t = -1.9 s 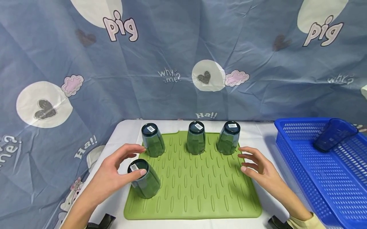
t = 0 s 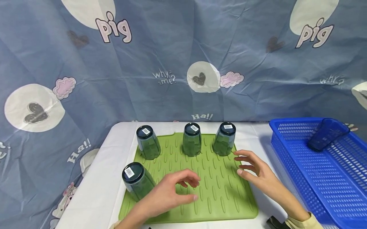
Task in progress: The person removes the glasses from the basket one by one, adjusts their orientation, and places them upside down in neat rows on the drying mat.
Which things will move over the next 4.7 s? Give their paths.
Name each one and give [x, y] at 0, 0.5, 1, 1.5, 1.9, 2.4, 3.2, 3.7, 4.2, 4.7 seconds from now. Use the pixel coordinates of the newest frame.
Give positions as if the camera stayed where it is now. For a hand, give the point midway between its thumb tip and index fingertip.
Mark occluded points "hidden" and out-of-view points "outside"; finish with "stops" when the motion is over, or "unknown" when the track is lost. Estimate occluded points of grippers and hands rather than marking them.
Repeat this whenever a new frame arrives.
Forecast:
left hand: [196, 190] [196, 191] [196, 194] [197, 195] [198, 196] [196, 194] [197, 195] [198, 196] stops
right hand: [233, 161] [237, 162] [252, 165] [271, 162] [286, 157] [288, 138] [305, 118] [310, 115] [329, 115] [335, 119]

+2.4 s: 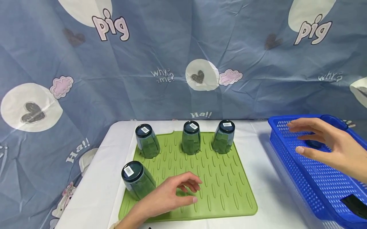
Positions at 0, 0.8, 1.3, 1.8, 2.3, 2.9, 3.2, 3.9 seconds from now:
left hand: [196, 192] [197, 193] [198, 194] [198, 196] [199, 196] [198, 197] [197, 195] [194, 185]
right hand: [287, 135] [304, 116] [308, 112] [327, 112] [333, 116] [330, 119] [331, 120] [329, 117]

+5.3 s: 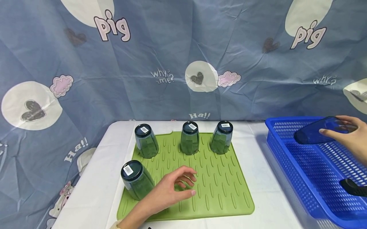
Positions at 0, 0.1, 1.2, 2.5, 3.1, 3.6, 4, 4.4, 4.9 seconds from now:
translucent dark blue drinking glass: [320, 131] [320, 131] [315, 123] [286, 126] [274, 130] [262, 135] [252, 140] [245, 144] [229, 156]
left hand: [193, 183] [193, 183] [191, 179] [190, 175] [190, 172] [194, 172] [195, 171] stops
right hand: [327, 122] [327, 122] [334, 118] [307, 123] [294, 128] [281, 132] [270, 136] [262, 139] [245, 149]

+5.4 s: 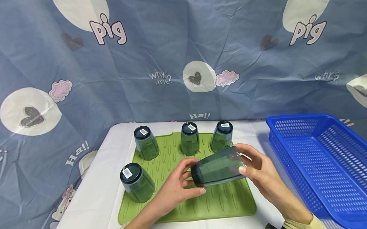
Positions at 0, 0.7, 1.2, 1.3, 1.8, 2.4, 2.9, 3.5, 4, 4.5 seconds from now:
translucent dark blue drinking glass: [218, 168] [215, 168] [212, 167] [212, 167] [205, 167] [197, 166] [190, 164] [190, 170] [192, 174] [193, 174]
left hand: [198, 173] [197, 172] [193, 170] [192, 170] [187, 168] [184, 162] [179, 158] [185, 164] [188, 167] [187, 167]
right hand: [233, 158] [229, 158] [226, 160] [226, 160] [234, 152] [238, 147] stops

